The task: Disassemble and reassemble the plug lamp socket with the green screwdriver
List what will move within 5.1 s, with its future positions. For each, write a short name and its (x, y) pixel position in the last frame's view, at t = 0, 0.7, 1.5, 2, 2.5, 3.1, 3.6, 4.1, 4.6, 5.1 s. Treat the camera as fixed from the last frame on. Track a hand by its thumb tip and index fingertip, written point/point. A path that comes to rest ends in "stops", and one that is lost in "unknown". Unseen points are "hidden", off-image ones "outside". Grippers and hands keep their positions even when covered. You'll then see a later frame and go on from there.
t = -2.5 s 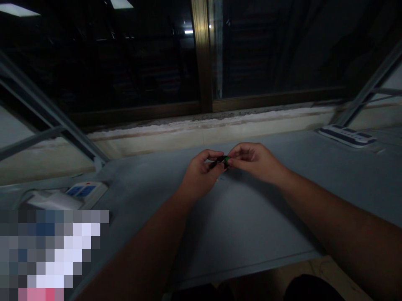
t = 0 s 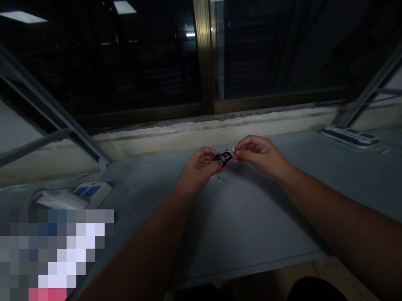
black plug body with green insert: (223, 159) (224, 161) (222, 165) (223, 164) (222, 163) (209, 158) (208, 156) (208, 157) (210, 159) (212, 159)
metal plug prong: (234, 151) (231, 157) (229, 161) (227, 160) (226, 160) (213, 152) (214, 152) (218, 151) (221, 153) (221, 155)
metal plug prong: (219, 178) (219, 178) (219, 178) (219, 178) (219, 178) (220, 177) (221, 177) (228, 160) (224, 159) (224, 161)
left hand: (225, 163)/(217, 155) (224, 159)/(218, 158) (223, 163)/(226, 160) (223, 162)/(225, 160) (221, 161)/(224, 159) (209, 154)/(210, 152) (217, 156)/(212, 153) (218, 158)/(211, 154) (222, 161)/(214, 156) (224, 161)/(215, 157)
right hand: (235, 154)/(237, 150) (235, 160)/(233, 158) (235, 162)/(231, 164) (228, 163)/(233, 161) (226, 161)/(232, 158) (222, 183)/(218, 185) (226, 180)/(219, 180) (227, 166)/(228, 161) (227, 163)/(227, 160) (230, 162)/(226, 162)

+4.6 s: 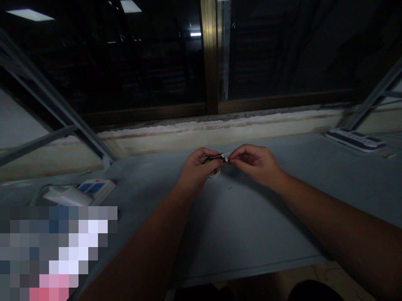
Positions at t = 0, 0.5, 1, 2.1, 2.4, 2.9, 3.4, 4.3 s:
metal plug prong: (224, 154) (224, 156) hidden (228, 157) (228, 157) (226, 158) (224, 159) (228, 162)
metal plug prong: (227, 160) (228, 161) (228, 160) (229, 161) (229, 161) (229, 164) (223, 166) (228, 169)
left hand: (225, 161)/(217, 157) (227, 161)/(218, 157) (229, 161)/(219, 157) (228, 162)/(217, 159) (228, 163)/(217, 159) (228, 165)/(216, 162) (225, 164)/(221, 158) (228, 168)/(227, 163)
right hand: (231, 163)/(231, 161) (233, 162)/(229, 163) (234, 162)/(233, 162) (236, 161)/(237, 158) (236, 161)/(237, 157) (234, 172)/(234, 160) (243, 156)/(241, 153) (233, 169)/(233, 173)

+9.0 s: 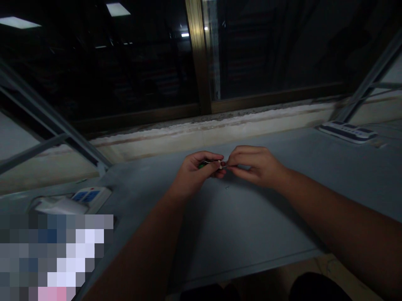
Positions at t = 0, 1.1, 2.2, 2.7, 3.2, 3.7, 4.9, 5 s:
right hand: (230, 170)/(227, 172) (232, 170)/(229, 172) (231, 170)/(230, 173) (231, 171)/(230, 174) (230, 171)/(231, 172) (231, 168)/(231, 167) (232, 166)/(234, 168) (234, 165)/(236, 165)

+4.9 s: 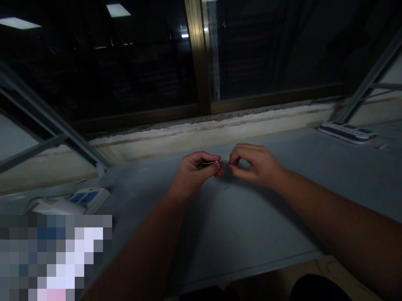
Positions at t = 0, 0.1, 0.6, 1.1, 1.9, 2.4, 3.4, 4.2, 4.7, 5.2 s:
black plug body with green insert: (207, 165) (206, 165) (185, 157) (184, 160) (190, 165) (203, 164) (212, 170) (213, 173) (213, 174) (215, 165)
black plug cover half: hidden hidden (195, 173) (195, 173) (198, 172) (219, 166) (211, 167) (212, 171) (211, 171) (214, 162)
white round lamp socket: hidden hidden (208, 172) (208, 172) (219, 163) hidden hidden hidden hidden hidden
left hand: (223, 165)/(218, 160) (222, 165)/(218, 160) (199, 154)/(196, 151) (193, 163)/(194, 158) (203, 178)/(198, 162) (220, 173)/(213, 156) (209, 151)/(220, 160) (217, 161)/(221, 163) (217, 161)/(221, 163) (223, 170)/(221, 158)
right hand: (232, 167)/(233, 168) (233, 166)/(235, 166) (231, 166)/(229, 163) (216, 190)/(206, 178) (224, 175)/(218, 167) (225, 171)/(215, 170) (224, 171)/(216, 160) (223, 175)/(215, 167) (224, 175)/(215, 167) (227, 168)/(219, 160)

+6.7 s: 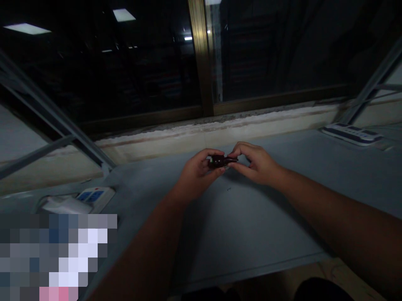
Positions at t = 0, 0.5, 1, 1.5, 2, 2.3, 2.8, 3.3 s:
black plug body with green insert: (218, 162) (207, 160) (205, 160) (209, 163) (207, 163) (211, 166) (222, 172) (222, 167)
black plug cover half: (218, 160) (209, 158) (206, 158) (210, 162) (208, 165) (211, 168) (222, 174) (223, 169)
tiny screw: (230, 189) (230, 189) (228, 189) (229, 175) (228, 166) (229, 162) stops
left hand: (228, 173)/(222, 157) (216, 166)/(206, 152) (217, 160)/(212, 157) (211, 160)/(211, 157) (209, 157)/(214, 156) (211, 161)/(221, 159) (225, 167)/(225, 163) (227, 171)/(222, 160)
right hand: (230, 165)/(231, 161) (232, 170)/(231, 169) (231, 191)/(229, 196) (235, 180)/(231, 181) (233, 170)/(229, 169) (231, 166)/(228, 165) (230, 168)/(226, 167) (227, 166)/(225, 165)

